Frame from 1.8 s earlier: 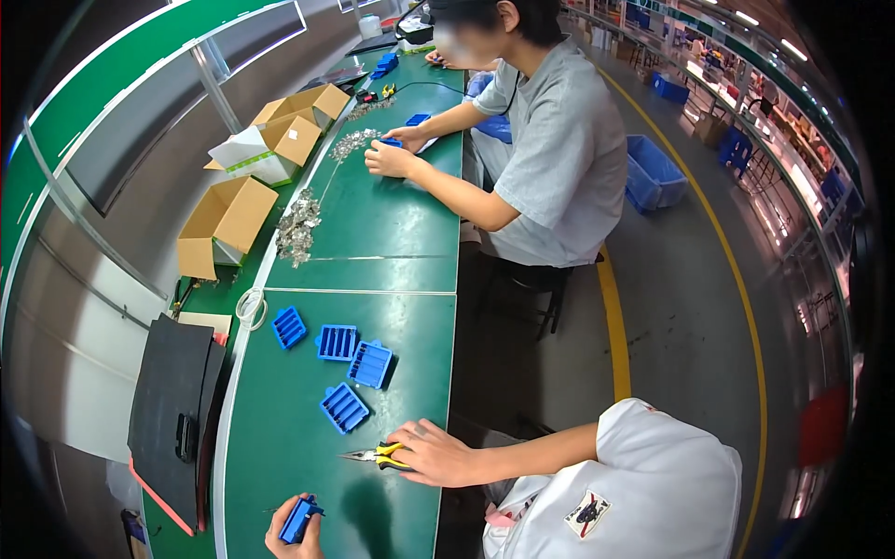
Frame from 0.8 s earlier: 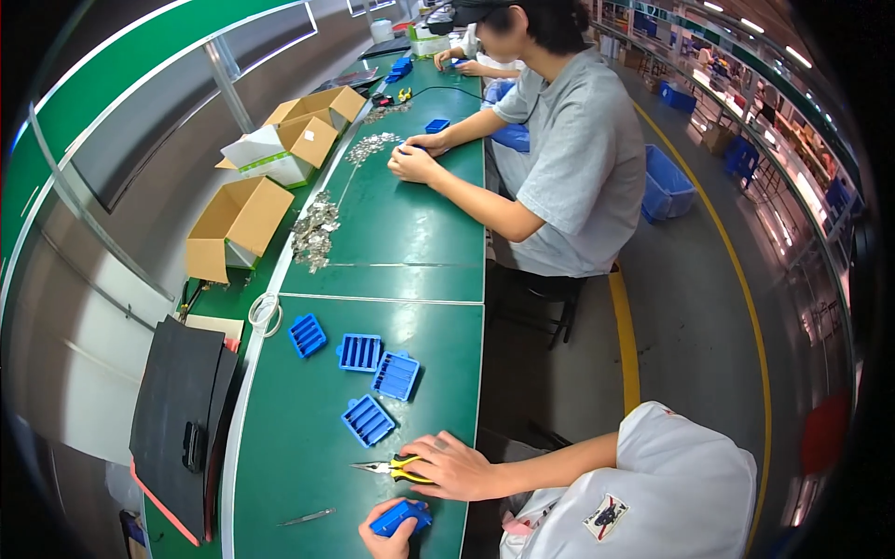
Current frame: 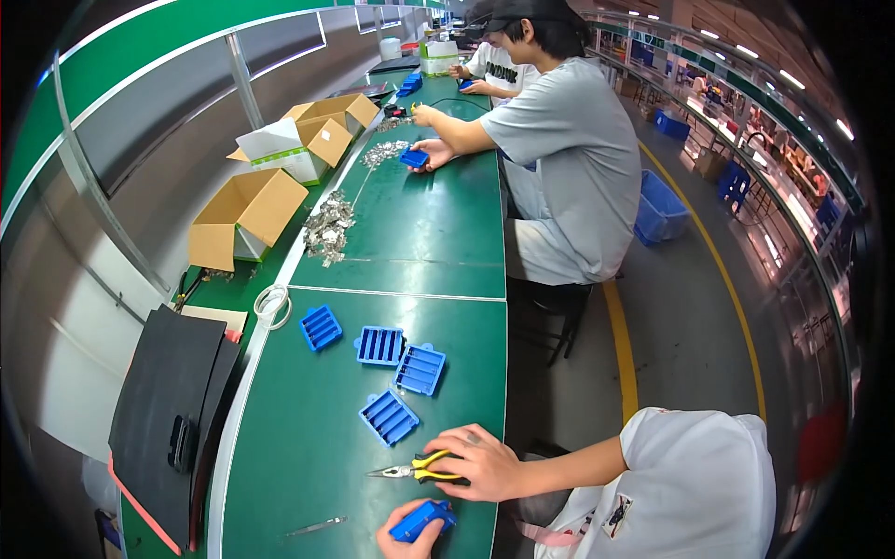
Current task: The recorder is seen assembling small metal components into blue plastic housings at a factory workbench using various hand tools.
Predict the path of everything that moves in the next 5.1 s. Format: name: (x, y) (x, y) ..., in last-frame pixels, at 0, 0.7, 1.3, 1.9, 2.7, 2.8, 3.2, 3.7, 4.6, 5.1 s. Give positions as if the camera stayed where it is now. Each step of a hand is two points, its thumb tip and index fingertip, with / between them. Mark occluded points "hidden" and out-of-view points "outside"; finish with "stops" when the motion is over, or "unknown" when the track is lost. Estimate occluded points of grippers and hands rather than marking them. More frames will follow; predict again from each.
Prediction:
blue plastic housing: (422, 521) (404, 498) (421, 519) (513, 549) (506, 540) (506, 542) (505, 556) (512, 551) (520, 547) hidden
left hand: (447, 524)/(426, 503) (397, 506)/(381, 482) (419, 529)/(412, 513) (523, 549)/(503, 550) (497, 556)/(485, 551) (496, 557)/(494, 553) outside/(486, 558) outside/(498, 550) outside/(508, 558) outside
right hand: (444, 484)/(438, 470) (426, 478)/(414, 456) (445, 503)/(420, 488) (522, 541)/(505, 539) (502, 552)/(492, 542) (497, 553)/(493, 546) outside (510, 553)/(499, 550) (508, 549)/(502, 545) outside

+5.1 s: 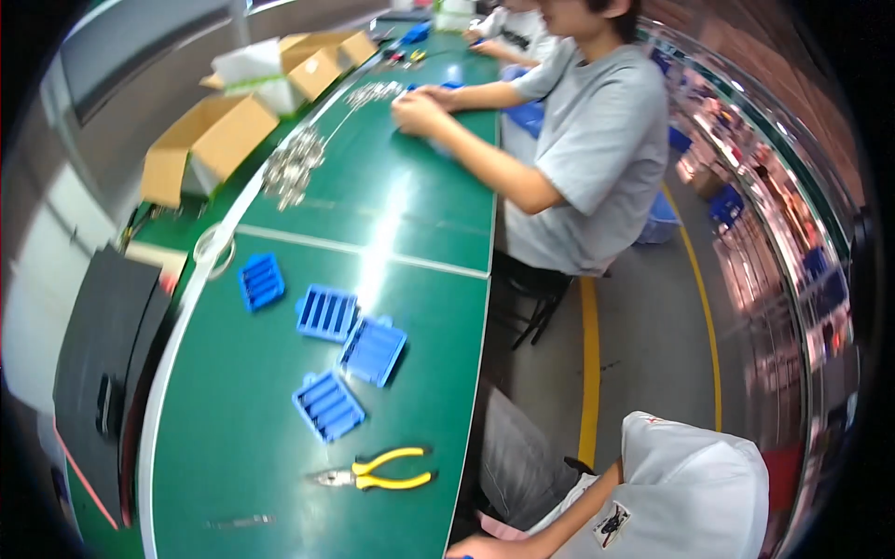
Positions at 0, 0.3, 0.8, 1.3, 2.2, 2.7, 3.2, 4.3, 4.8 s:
blue plastic housing: hidden hidden hidden hidden hidden (463, 554) (442, 552) outside outside
right hand: outside outside outside outside outside/(470, 548) outside/(474, 554) (462, 558)/(449, 552) outside/(434, 555) outside

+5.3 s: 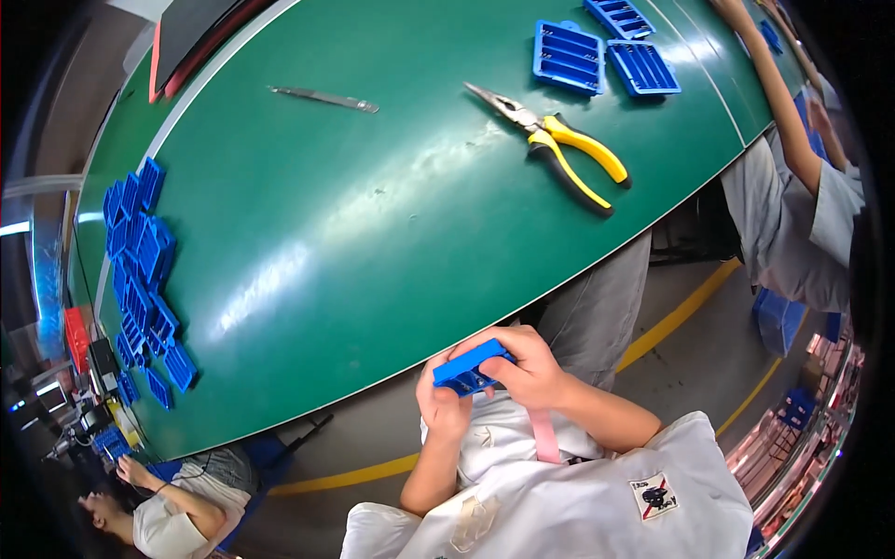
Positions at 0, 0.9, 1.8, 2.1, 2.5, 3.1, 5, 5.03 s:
yellow and black needle-nose pliers: (545, 133) (545, 133) (545, 133) (541, 132) (611, 107) (616, 109) (540, 341) (538, 338)
blue plastic housing: (471, 368) (473, 377) (150, 385) hidden hidden hidden hidden hidden
blue plastic housing: (568, 57) (568, 57) (568, 57) (568, 57) (568, 57) (395, 184) (407, 261) (407, 261)
left hand: (436, 397)/(454, 334) (425, 372)/(448, 372) (140, 383)/(137, 384) (122, 303)/(104, 292) (517, 108)/(531, 41) (408, 190)/(378, 173) (449, 277)/(455, 239) (449, 276)/(455, 237)
right hand: (473, 369)/(460, 358) (469, 360)/(463, 365) (526, 201)/(564, 154) (524, 163)/(551, 142) (577, 127)/(582, 121) (586, 139)/(570, 111) (555, 358)/(546, 340) (552, 360)/(544, 341)

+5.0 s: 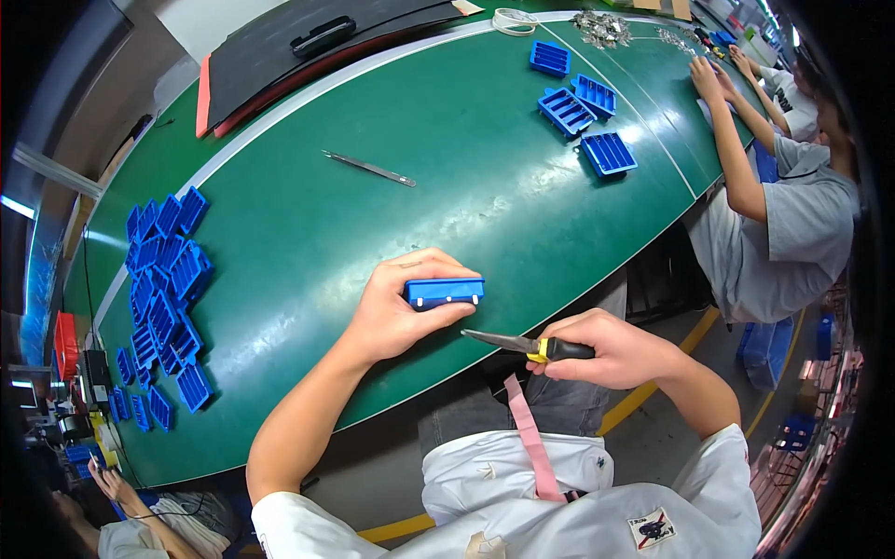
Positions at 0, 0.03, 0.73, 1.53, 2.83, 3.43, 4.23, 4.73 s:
yellow and black needle-nose pliers: (540, 349) (538, 347) (538, 336) (546, 355) (519, 368) (563, 203) stops
blue plastic housing: (445, 292) (445, 292) (452, 297) (463, 303) (446, 296) (464, 345) (465, 386) (468, 389)
left hand: (468, 313)/(474, 284) (468, 312)/(474, 282) (468, 312)/(481, 283) (478, 311)/(491, 283) (469, 308)/(477, 278) (445, 315)/(455, 300) (464, 400)/(447, 384) (458, 402)/(437, 376)
right hand: (551, 371)/(542, 361) (549, 372)/(541, 362) (544, 358)/(552, 352) (550, 380)/(570, 375) (533, 393)/(533, 376) (510, 337)/(486, 298) (471, 398)/(454, 366) (470, 410)/(460, 372)

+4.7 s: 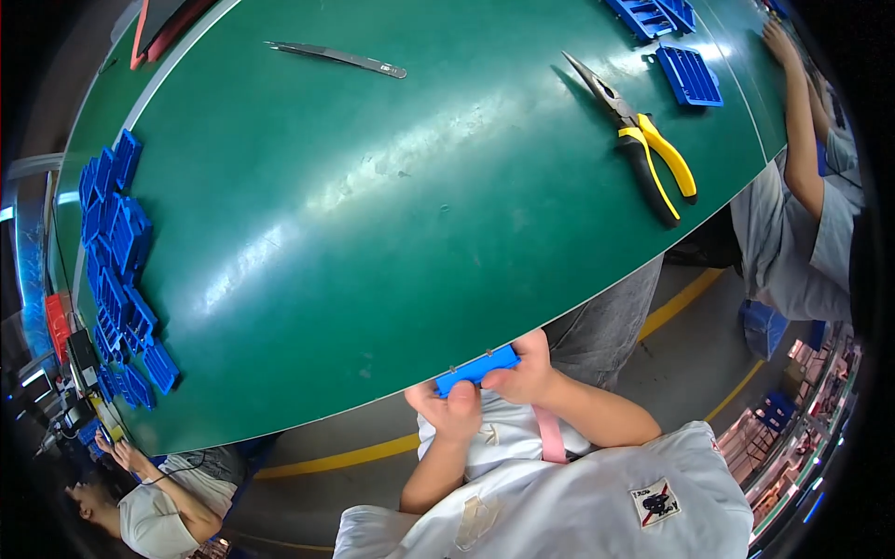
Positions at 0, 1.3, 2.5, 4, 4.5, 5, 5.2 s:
yellow and black needle-nose pliers: (636, 131) (636, 131) (636, 131) (636, 131) (636, 131) (621, 123) (729, 186)
blue plastic housing: (477, 370) (466, 393) (447, 367) (468, 394) (209, 412) hidden hidden
left hand: (463, 384)/(436, 338) (424, 396)/(454, 380) (418, 406)/(375, 346) (418, 385)/(456, 387) (172, 414)/(181, 404) (93, 308)/(70, 286) (399, 103)/(401, 22)
right hand: (477, 394)/(466, 337) (464, 380)/(454, 369) (438, 389)/(437, 350) (460, 377)/(450, 387) (654, 283)/(673, 278) (594, 154)/(622, 134) (715, 188)/(690, 203)

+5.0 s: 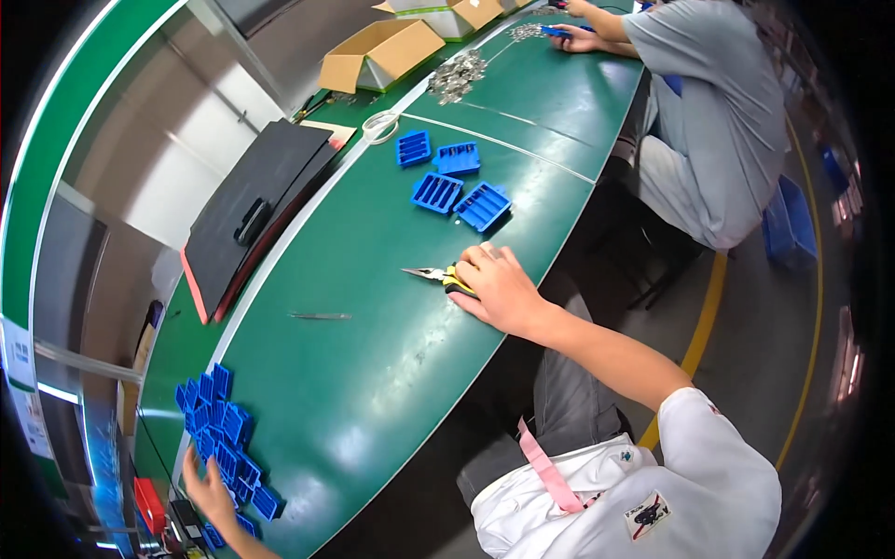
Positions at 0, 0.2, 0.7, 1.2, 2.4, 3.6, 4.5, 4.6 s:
yellow and black needle-nose pliers: (450, 278) (513, 260) (600, 390) (528, 421) (476, 382) (471, 391) (470, 395) (467, 398)
blue plastic housing: (438, 193) (438, 193) (415, 219) (394, 290) (382, 392) (393, 397) stops
left hand: (210, 461)/(189, 447) (354, 327)/(337, 292) (413, 244)/(410, 233) (406, 295)/(388, 276) (411, 394)/(406, 374) (418, 399)/(414, 378) (420, 396)/(413, 377) (424, 394)/(415, 375)
right hand: (459, 299)/(465, 277) (519, 264)/(518, 283) (601, 407)/(588, 397) (534, 440)/(515, 437) (489, 397)/(482, 389) (490, 404)/(485, 392) (487, 411)/(488, 394) (483, 415)/(483, 400)

